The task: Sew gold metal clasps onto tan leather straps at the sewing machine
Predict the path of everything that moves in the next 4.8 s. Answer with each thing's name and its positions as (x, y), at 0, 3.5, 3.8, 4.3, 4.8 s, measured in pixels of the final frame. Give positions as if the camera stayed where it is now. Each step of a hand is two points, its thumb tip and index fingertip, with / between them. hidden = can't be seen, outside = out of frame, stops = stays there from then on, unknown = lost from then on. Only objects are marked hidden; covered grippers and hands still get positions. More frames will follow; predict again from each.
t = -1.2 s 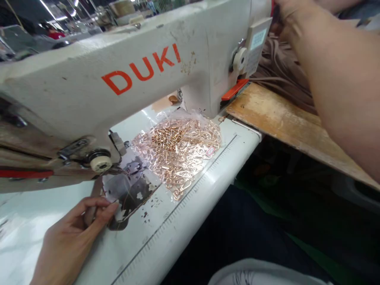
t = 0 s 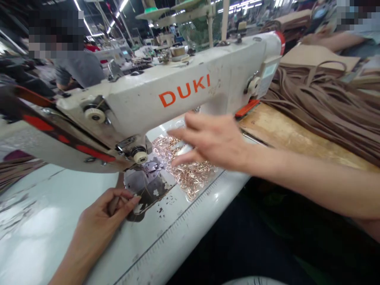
tan leather strap with gold clasp: hidden (150, 200) (148, 188) (147, 183) (148, 188)
metal thread snips: hidden (162, 215) (160, 212) (154, 213) (161, 212)
right hand: (166, 167)/(170, 145) (162, 218)/(148, 216) (158, 205)/(157, 204) (157, 199)/(153, 195) (162, 205)/(163, 203)

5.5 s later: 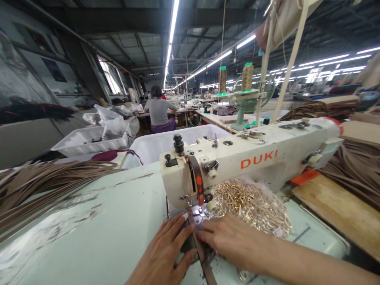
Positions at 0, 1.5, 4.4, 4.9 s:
tan leather strap with gold clasp: (198, 241) (181, 226) (203, 264) (202, 251)
metal thread snips: (209, 256) hidden (259, 191) hidden
left hand: (190, 249)/(194, 225) (187, 266)/(185, 240) unknown

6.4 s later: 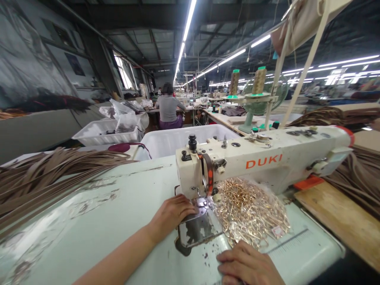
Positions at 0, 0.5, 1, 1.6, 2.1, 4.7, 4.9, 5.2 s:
tan leather strap with gold clasp: (193, 204) (192, 203) (167, 185) (162, 189) (181, 244) (209, 249) (210, 251) (210, 254)
metal thread snips: (240, 282) outside outside outside outside outside stops
left hand: (196, 211)/(199, 213) (196, 208)/(200, 201) (189, 212)/(195, 204) (180, 215)/(195, 208) (189, 261)/(196, 214) unknown
right hand: (226, 278)/(222, 273) (226, 278)/(221, 275) (229, 276)/(222, 278) (229, 275)/(223, 280) (230, 274)/(223, 278) (233, 281)/(224, 282) stops

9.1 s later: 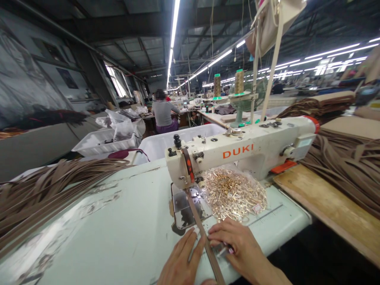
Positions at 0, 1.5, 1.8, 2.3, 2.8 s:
tan leather strap with gold clasp: (197, 219) (190, 204) (188, 193) stops
left hand: (211, 277)/(204, 237) (190, 213)/(195, 213) (185, 201)/(192, 200) (184, 196)/(184, 190) (183, 191)/(192, 189)

